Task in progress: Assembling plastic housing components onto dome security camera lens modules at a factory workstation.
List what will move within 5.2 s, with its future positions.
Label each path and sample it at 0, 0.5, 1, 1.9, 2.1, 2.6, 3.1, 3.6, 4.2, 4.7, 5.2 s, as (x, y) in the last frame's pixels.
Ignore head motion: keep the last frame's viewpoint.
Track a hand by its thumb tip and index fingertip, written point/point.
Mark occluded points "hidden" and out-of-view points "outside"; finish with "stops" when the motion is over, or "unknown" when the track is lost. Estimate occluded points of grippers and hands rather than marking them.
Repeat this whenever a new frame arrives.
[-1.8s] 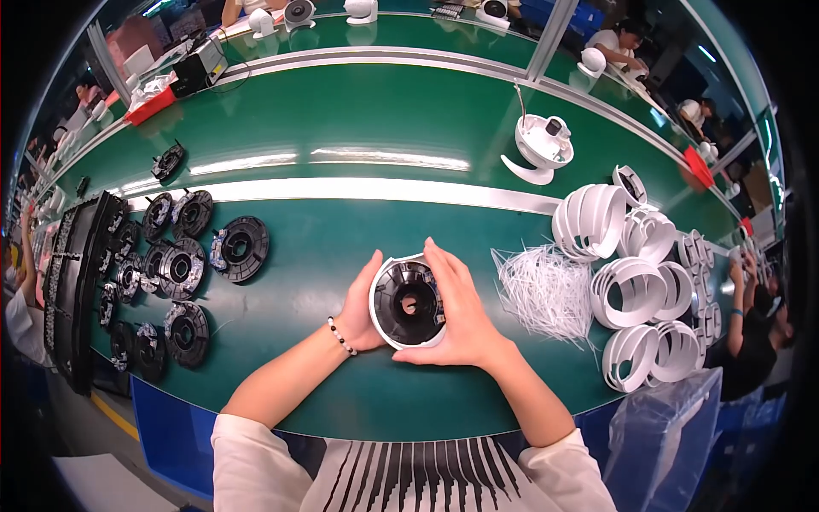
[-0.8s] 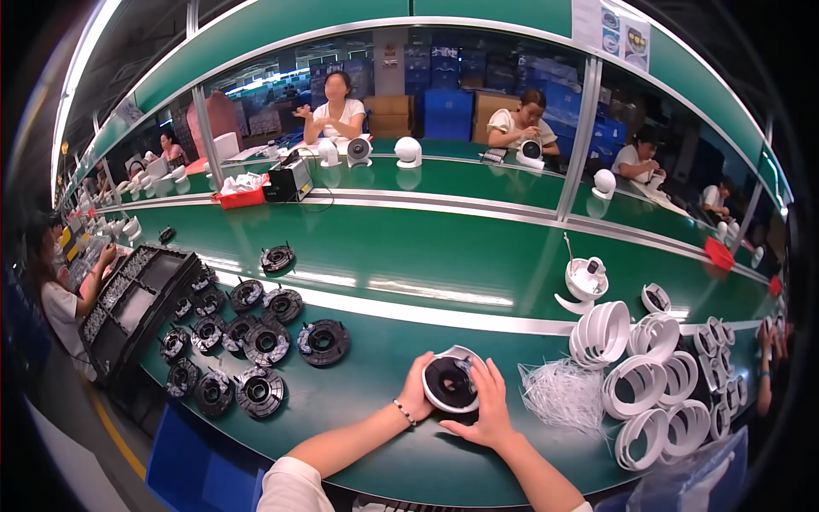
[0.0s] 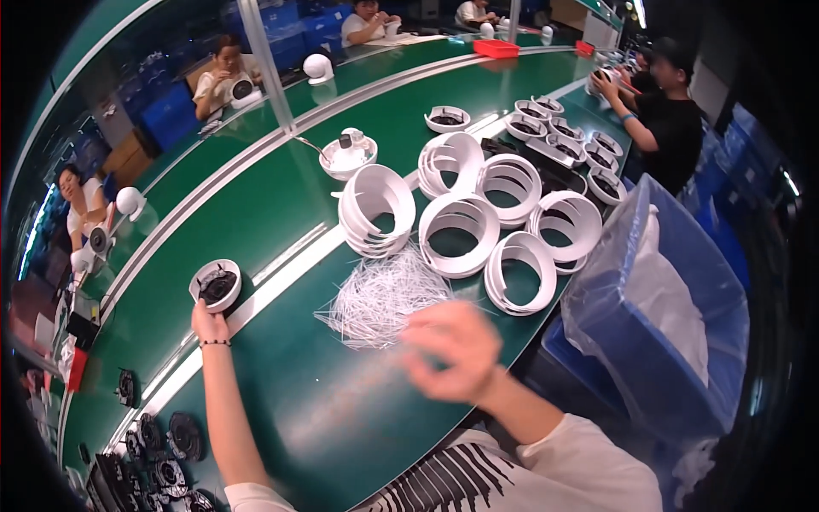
white housing with black lens module: (216, 284) (392, 147) stops
white plastic housing ring: (520, 273) (512, 277) (320, 279) (245, 334) (309, 341) (327, 334) (326, 369) (314, 358) (236, 309) (225, 325) (221, 345)
black round lens module: (127, 387) (127, 387) (127, 387) (127, 387) (127, 387) (127, 387) (127, 387) (171, 340) (219, 305) (228, 331) (224, 348)
left hand: (196, 298)/(199, 293) (189, 328)/(171, 323) (195, 331)/(180, 325) (270, 368)/(273, 361) (335, 382)/(332, 369) outside/(169, 504) unknown
right hand: (403, 355)/(403, 334) (513, 273)/(521, 270) (349, 342)/(335, 341) (326, 369)/(319, 273) (336, 383)/(309, 313) (339, 362)/(327, 296) (346, 395)/(328, 330) (335, 401)/(320, 305) (234, 344)/(270, 261) (238, 365)/(246, 275) (237, 386)/(244, 292)

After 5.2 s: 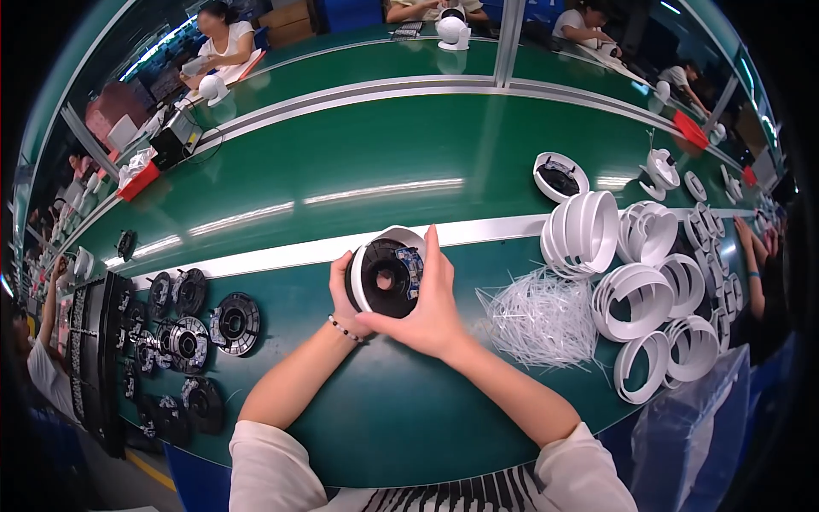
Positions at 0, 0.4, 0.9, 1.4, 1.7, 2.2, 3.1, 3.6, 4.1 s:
white plastic housing ring: (389, 273) (376, 277) (374, 270) (364, 273) (356, 283) (342, 259) (461, 173) stops
black round lens module: (388, 276) (383, 279) (383, 274) (380, 272) (376, 278) (351, 257) (460, 174) stops
white plastic housing ring: (641, 367) (641, 367) (641, 367) (641, 367) (641, 367) (641, 367) (641, 367) (639, 360) (627, 345)
left hand: (344, 250)/(392, 241) (338, 244)/(400, 243) (343, 247)/(397, 244) (364, 259)/(399, 243) (377, 264)/(405, 245) (350, 231)/(363, 218) (364, 175)/(360, 160) (372, 188)/(374, 170) (443, 290)/(444, 248)
right hand: (365, 318)/(440, 228) (362, 325)/(418, 230) (357, 310)/(420, 226) (358, 285)/(426, 228) (369, 296)/(426, 234) (366, 409)/(366, 342) (616, 385)/(640, 372) (622, 381)/(631, 382) (574, 374)/(580, 371)

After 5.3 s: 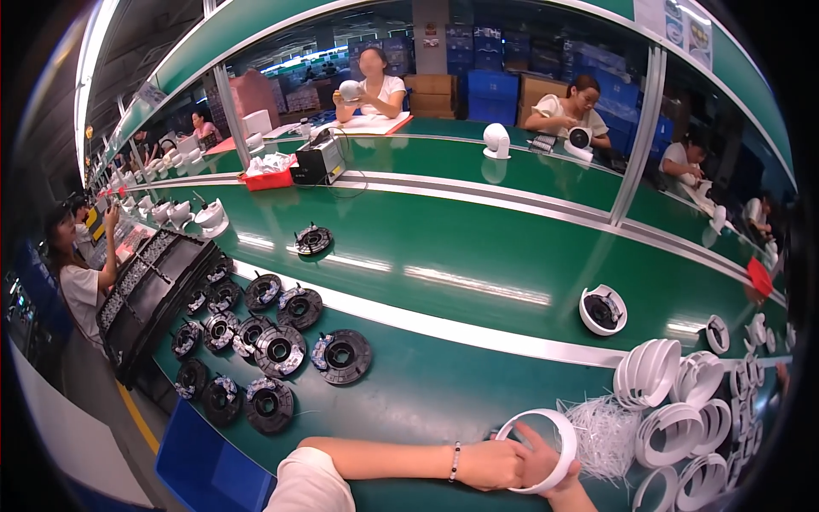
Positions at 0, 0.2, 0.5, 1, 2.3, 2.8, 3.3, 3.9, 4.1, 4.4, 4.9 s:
white plastic housing ring: (535, 451) (549, 443) (555, 448) (569, 431) (560, 409) (558, 407) (559, 383) (603, 314) stops
black round lens module: (342, 356) (342, 356) (341, 358) (422, 332) (551, 410) (553, 407) (558, 385) (603, 316) stops
black round lens module: (312, 241) (312, 241) (312, 241) (312, 241) (312, 241) (312, 241) (312, 241) (312, 241) (312, 241) (403, 260) (388, 248)
left hand: (504, 486)/(513, 480) (502, 469)/(514, 446) (351, 361)/(357, 320) (415, 329)/(411, 310) (512, 376)/(545, 396) (511, 385)/(540, 399) (517, 363)/(532, 355) (490, 282)/(480, 270) (469, 283)/(465, 271) (441, 250)/(437, 238) (416, 241)/(403, 229)
right hand: (580, 464)/(519, 424) (583, 464)/(533, 415) (587, 469)/(542, 416) (556, 473)/(569, 402) (503, 455)/(569, 393) (503, 455)/(566, 388) (514, 427)/(583, 371) outside outside outside (639, 497)/(651, 489)

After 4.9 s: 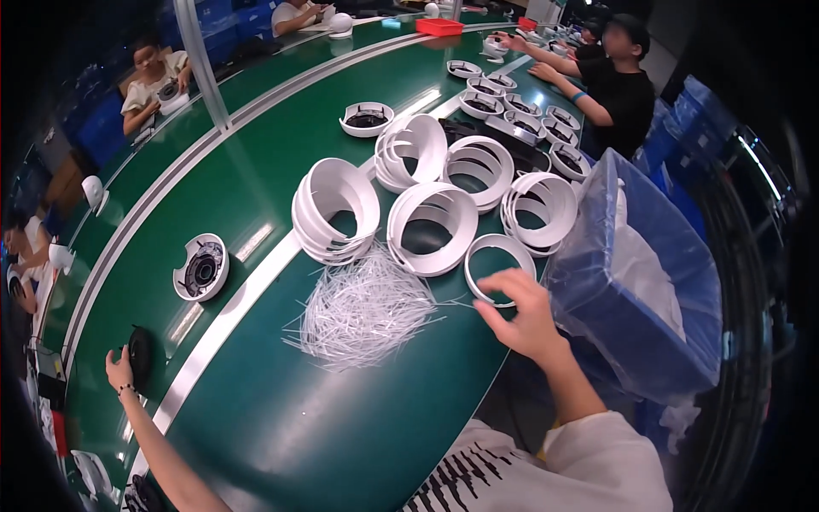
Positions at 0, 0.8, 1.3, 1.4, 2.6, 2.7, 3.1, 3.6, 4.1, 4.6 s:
white plastic housing ring: (499, 269) (386, 329) (279, 463) (280, 461) (267, 468) (254, 466) (203, 426) (210, 405) (191, 415) (189, 431)
black round lens module: (138, 355) (158, 394) (149, 429) (152, 431) (161, 404) (144, 402) (130, 405) (166, 442) (152, 440) (158, 445)
left hand: (120, 349)/(109, 351) (176, 364)/(171, 355) (205, 391)/(169, 380) (210, 391)/(170, 377) (212, 384)/(198, 371) (200, 387)/(183, 377) (196, 392)/(173, 386) (185, 410)/(224, 367) (180, 400)/(202, 371) (183, 404)/(204, 375)
right hand: (479, 309)/(481, 291) (429, 387)/(415, 388) (324, 475)/(299, 467) (326, 478)/(303, 469) (327, 485)/(257, 467) (311, 485)/(232, 453) (253, 456)/(201, 365) (241, 425)/(219, 338) (242, 444)/(195, 350) (246, 448)/(187, 378)

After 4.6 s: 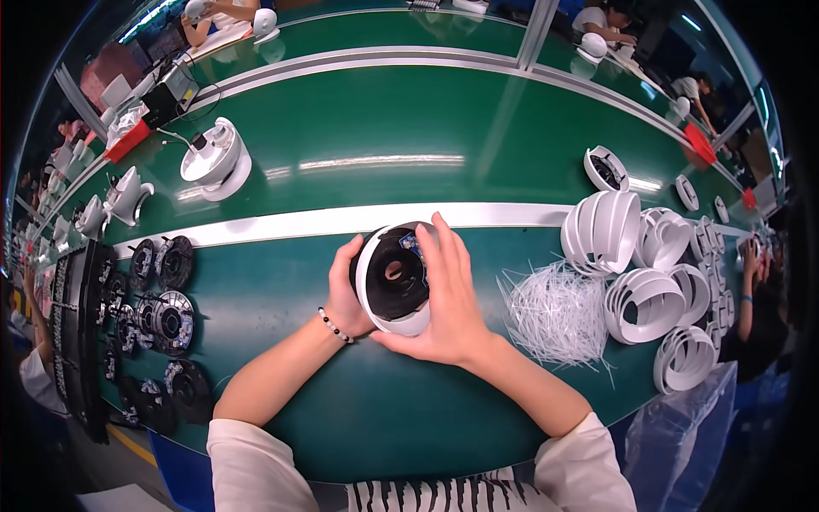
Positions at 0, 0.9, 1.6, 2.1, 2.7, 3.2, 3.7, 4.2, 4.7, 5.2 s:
white plastic housing ring: (398, 278) (397, 277) (437, 215) (515, 174) stops
black round lens module: (394, 271) (399, 275) (434, 218) (507, 174) stops
white plastic housing ring: (644, 302) (644, 302) (644, 302) (644, 302) (650, 300) (638, 343) (465, 380) (454, 383) (458, 382) (438, 280)
black round lens module: (175, 261) (175, 261) (175, 261) (175, 261) (175, 261) (203, 250) (298, 245) (372, 286) (392, 325) (393, 275)
left hand: (358, 235)/(409, 234) (344, 236)/(417, 238) (402, 183)/(436, 183) (366, 130)/(356, 121) (167, 195)/(171, 175) (205, 257)/(189, 216) (293, 227)/(278, 207) (352, 251)/(350, 264) (392, 317)/(386, 298) (384, 291)/(386, 253)
right hand: (385, 328)/(424, 228) (393, 333)/(426, 228) (445, 351)/(485, 281) (614, 376)/(640, 357) (680, 289)/(685, 276) (681, 323)/(682, 313) (499, 363)/(483, 338) (456, 443)/(433, 344) (457, 417)/(428, 351) (412, 342)/(481, 234)

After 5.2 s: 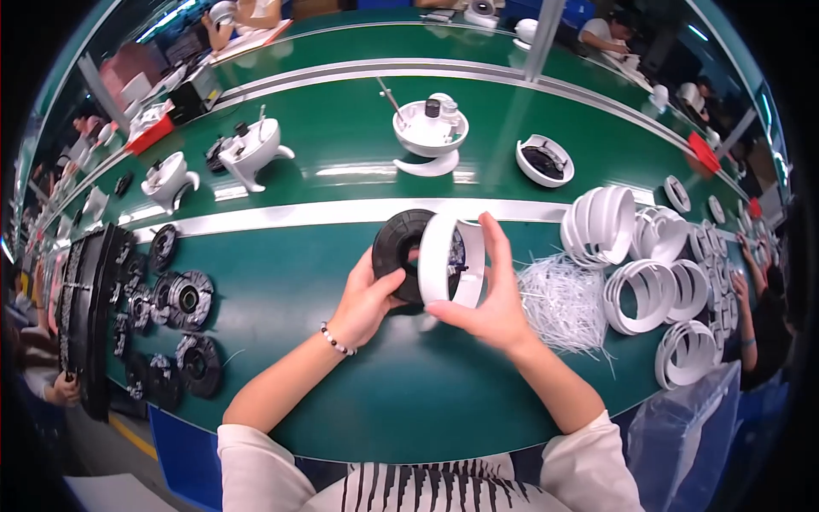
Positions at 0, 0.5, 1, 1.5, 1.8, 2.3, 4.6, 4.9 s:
white plastic housing ring: (452, 264) (414, 276) (424, 291) (425, 297) (424, 293) (467, 273) hidden hidden
black round lens module: (412, 256) (424, 274) (432, 288) (426, 295) (427, 293) (476, 277) hidden hidden
black round lens module: (218, 155) (218, 155) (218, 155) (218, 155) (218, 155) (218, 155) (375, 160) (359, 189)
white plastic housing ring: (639, 296) (639, 296) (639, 296) (639, 296) (639, 296) (639, 296) hidden (520, 305)
left hand: (404, 270)/(405, 238) (369, 238)/(431, 239) (394, 231)/(450, 253) (399, 261)/(442, 266) (403, 268)/(440, 260) (451, 228)/(485, 245) (378, 140)/(374, 136) (365, 214)/(357, 207)
right hand: (430, 311)/(491, 220) (403, 324)/(457, 225) (421, 337)/(459, 237) (420, 342)/(447, 243) (417, 336)/(457, 249) (513, 321)/(514, 298) (603, 319)/(608, 302) (529, 383)/(523, 374)

